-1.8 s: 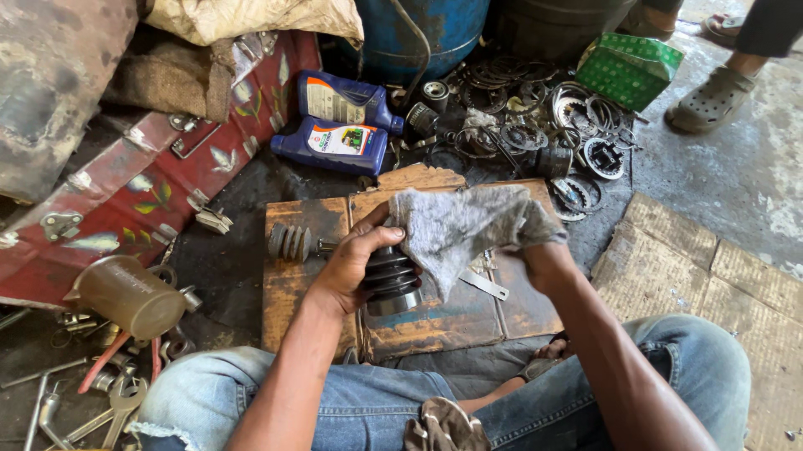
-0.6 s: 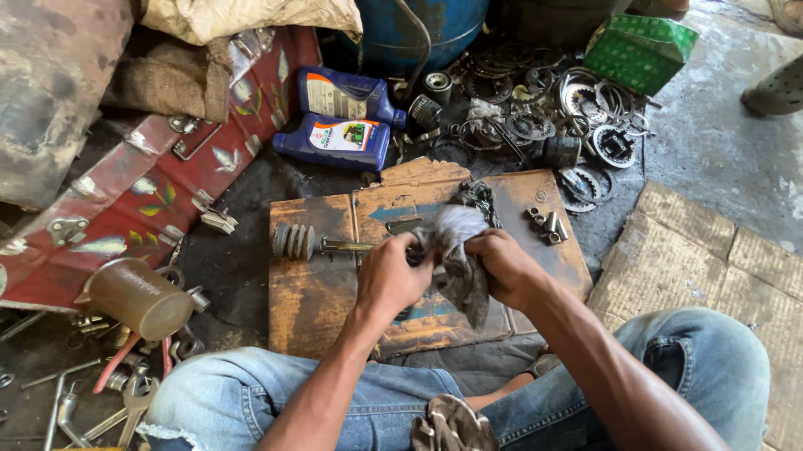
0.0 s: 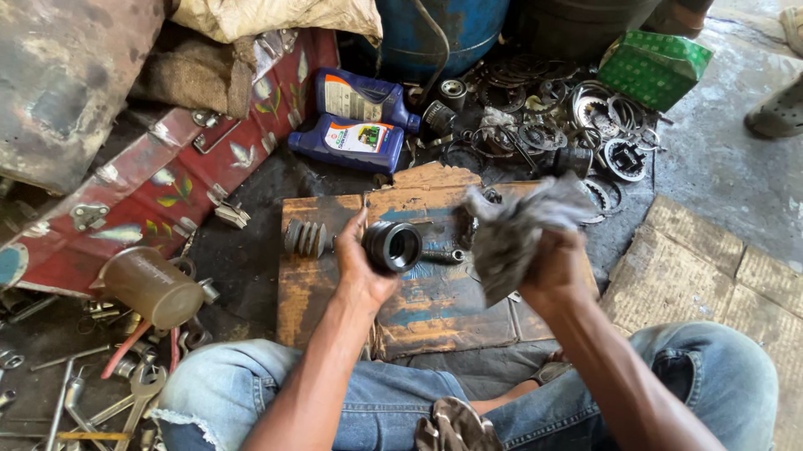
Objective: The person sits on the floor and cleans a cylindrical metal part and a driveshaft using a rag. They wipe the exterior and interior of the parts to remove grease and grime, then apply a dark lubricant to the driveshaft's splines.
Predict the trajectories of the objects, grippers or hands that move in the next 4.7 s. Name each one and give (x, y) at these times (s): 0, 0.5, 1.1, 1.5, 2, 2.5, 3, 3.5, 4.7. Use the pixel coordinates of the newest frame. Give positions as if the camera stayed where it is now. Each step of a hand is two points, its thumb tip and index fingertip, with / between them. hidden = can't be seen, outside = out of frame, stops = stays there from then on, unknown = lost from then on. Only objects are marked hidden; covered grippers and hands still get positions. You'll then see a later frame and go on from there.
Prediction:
grey greasy rag: (517, 228) (401, 273) (435, 275) (434, 265) (451, 251) (468, 296) (460, 304) (473, 281) (470, 299)
black ribbed rubber boot: (393, 247) (398, 237) (410, 255) (414, 264) (424, 251) (434, 275) (440, 302) (440, 270) (438, 278)
left hand: (362, 214)/(382, 224) (399, 216)/(418, 223) (420, 236)/(405, 231) (412, 230)/(422, 238) (411, 225)/(417, 227) (441, 278)/(441, 258) (422, 339)/(423, 313) (456, 255)/(457, 234) (460, 264)/(456, 243)
right hand: (532, 220)/(511, 211) (433, 309)/(421, 262) (420, 302)/(417, 280) (448, 309)/(434, 287) (439, 296)/(436, 283) (449, 312)/(433, 281) (489, 319)/(483, 318) (470, 306)/(467, 296) (479, 322)/(453, 300)

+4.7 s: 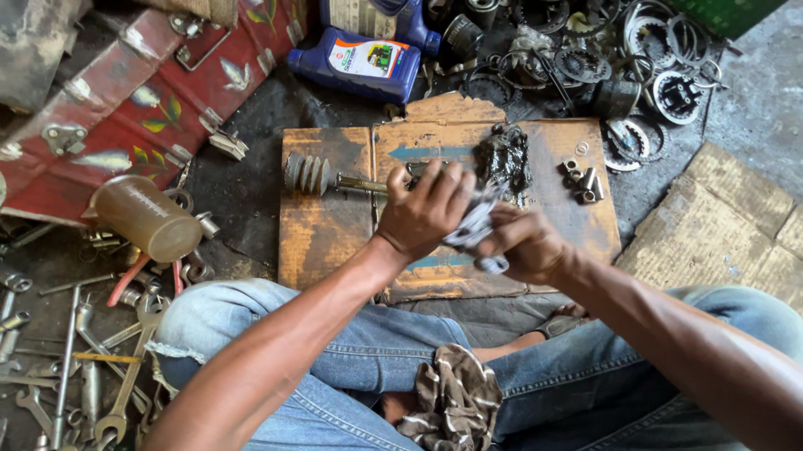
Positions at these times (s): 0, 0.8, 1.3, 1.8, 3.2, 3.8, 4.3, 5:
grey greasy rag: (476, 225) (452, 229) (477, 202) (459, 239) (479, 182) (475, 207) (507, 159) (483, 156)
black ribbed rubber boot: (445, 207) (435, 221) (445, 191) (435, 240) (415, 187) (437, 183) (407, 162) (416, 174)
left hand: (470, 193)/(466, 171) (413, 250)/(422, 236) (455, 188)/(456, 168) (419, 280)/(440, 252) (419, 197)/(427, 158) (430, 173)/(438, 156) (425, 182)/(407, 146) (435, 205)/(421, 160)
right hand: (483, 248)/(459, 227) (467, 257)/(464, 252) (472, 224)/(469, 219) (471, 268)/(459, 260) (478, 210)/(473, 194) (476, 192)/(453, 194) (504, 182)/(501, 171) (487, 218)/(473, 166)

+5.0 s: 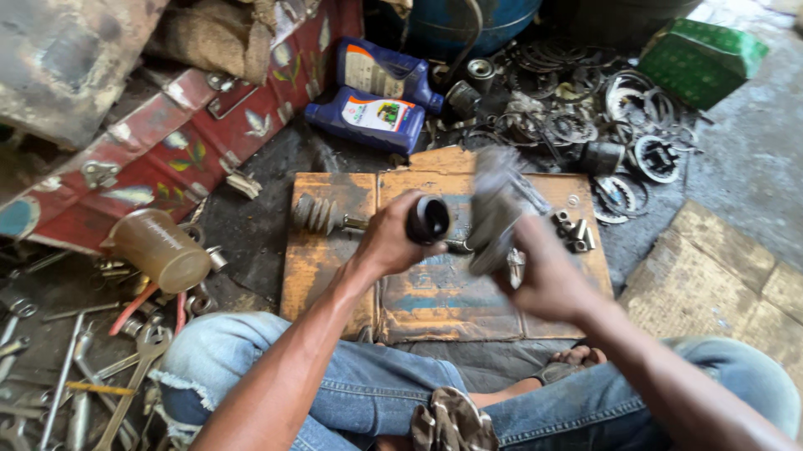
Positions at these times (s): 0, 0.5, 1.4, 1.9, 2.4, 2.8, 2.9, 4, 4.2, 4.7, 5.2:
grey greasy rag: (497, 210) (461, 260) (451, 260) (490, 235) (480, 250) (493, 228) (477, 236) (445, 237) (450, 257) (472, 290) (444, 336)
black ribbed rubber boot: (427, 220) (436, 259) (432, 250) (463, 233) (454, 242) (396, 198) (399, 193) (411, 221) (420, 221) (431, 203) (417, 201)
left hand: (444, 252)/(432, 206) (442, 280)/(449, 250) (426, 276)/(429, 250) (435, 254)/(457, 209) (445, 234)/(450, 211) (424, 200)/(414, 196) (409, 183)/(414, 188) (409, 191)/(431, 217) (429, 203)/(439, 226) (444, 204)/(447, 187) (437, 222)/(413, 189)
right hand: (498, 271)/(487, 219) (478, 289)/(469, 288) (472, 286)/(462, 254) (492, 222)/(486, 244) (487, 237)/(481, 254) (496, 240)/(492, 210) (499, 258)/(498, 218) (462, 266)/(442, 227) (472, 279)/(446, 237) (478, 244)/(458, 241) (450, 335)/(442, 326)

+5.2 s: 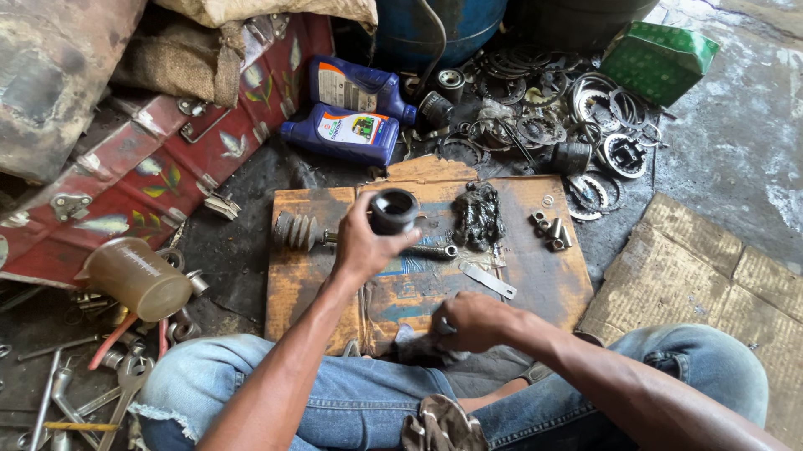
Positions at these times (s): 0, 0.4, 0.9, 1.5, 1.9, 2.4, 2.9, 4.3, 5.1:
grey greasy rag: (429, 345) (454, 346) (454, 346) (454, 346) (447, 359) (439, 356) (440, 357) (400, 293) (368, 263)
black ribbed rubber boot: (393, 213) (410, 227) (453, 237) (540, 276) (547, 281) stops
grimy grey ribbed rubber boot: (296, 232) (296, 232) (296, 232) (296, 232) (296, 232) (296, 232) (364, 269) (413, 271) (413, 271)
metal driveshaft: (414, 248) (414, 248) (414, 248) (414, 248) (414, 248) (374, 248) (354, 211) (331, 262) (331, 262)
left hand: (416, 232)/(390, 200) (425, 234)/(409, 225) (433, 232)/(434, 235) (401, 268)/(390, 253) (386, 263)/(379, 253) (357, 251)/(365, 257) (360, 189)/(362, 191) (406, 277)/(415, 277) (366, 232)/(375, 228)
right hand: (437, 343)/(428, 335) (440, 343)/(441, 290) (447, 262)/(453, 221) (531, 278)/(526, 243) (477, 359)/(457, 337) (470, 364)/(462, 347) (466, 367)/(455, 343) (445, 274)/(443, 275) (425, 306)/(410, 267)

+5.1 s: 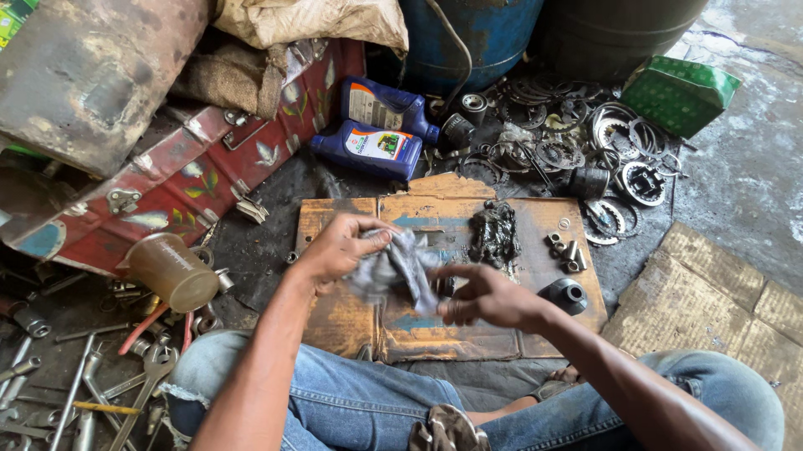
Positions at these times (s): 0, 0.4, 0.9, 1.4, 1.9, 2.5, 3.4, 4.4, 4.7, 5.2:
grey greasy rag: (394, 268) (328, 284) (363, 271) (372, 256) (351, 302) (380, 253) (361, 236) hidden hidden (364, 241)
grimy grey ribbed rubber boot: (442, 283) (442, 283) (442, 283) (432, 276) (430, 267) (431, 263) (426, 225) (449, 250) (489, 246) (471, 263)
metal driveshaft: (295, 258) (295, 258) (369, 271) (368, 269) (363, 261) (348, 244) (339, 237) (324, 233) (343, 240) (353, 225)
left hand: (392, 239)/(400, 236) (340, 259)/(341, 254) (356, 284)/(353, 283) (355, 271)/(370, 256) (361, 270)/(370, 254) (354, 244)/(353, 255) (335, 242)/(341, 248) (343, 234)/(340, 240) (344, 250)/(350, 254) (367, 233)/(363, 206)
right hand: (444, 313)/(431, 276) (465, 313)/(460, 286) (471, 326)/(465, 297) (457, 287)/(453, 268) (428, 291)/(436, 253) (416, 290)/(439, 262) (419, 244)/(433, 222) (446, 245)/(472, 234) (478, 257)/(495, 230) (462, 284)/(470, 258)

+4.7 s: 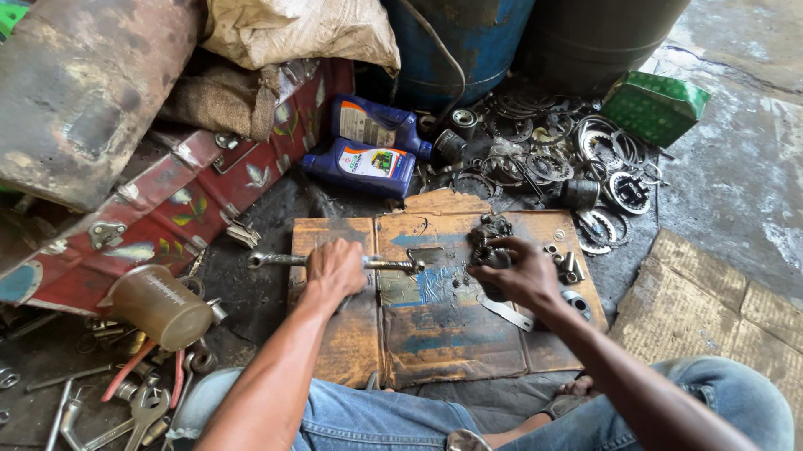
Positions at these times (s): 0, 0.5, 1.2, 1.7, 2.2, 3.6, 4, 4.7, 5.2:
grey greasy rag: hidden (356, 261) (434, 380) (434, 380) (434, 380) (465, 380) (486, 381) stops
grimy grey ribbed rubber boot: (493, 268) (474, 293) (485, 275) (460, 262) (421, 248) (394, 242) (398, 245) (418, 265) (440, 271)
metal driveshaft: (335, 262) (345, 246) stops
left hand: (335, 270)/(341, 275) (357, 251)/(353, 224) (427, 333)/(424, 316) (455, 289)/(418, 233) (418, 247)/(389, 232) (376, 229)/(384, 232) (382, 231)/(387, 235) (406, 233)/(414, 258) (420, 244)/(439, 241)
right hand: (474, 273)/(489, 244) (461, 302)/(466, 275) (482, 260)/(484, 247) (448, 248)/(464, 232) (446, 235)/(456, 222) (499, 367)/(507, 374) (482, 346)/(464, 329) (456, 282)/(451, 256) (465, 268)/(457, 253)

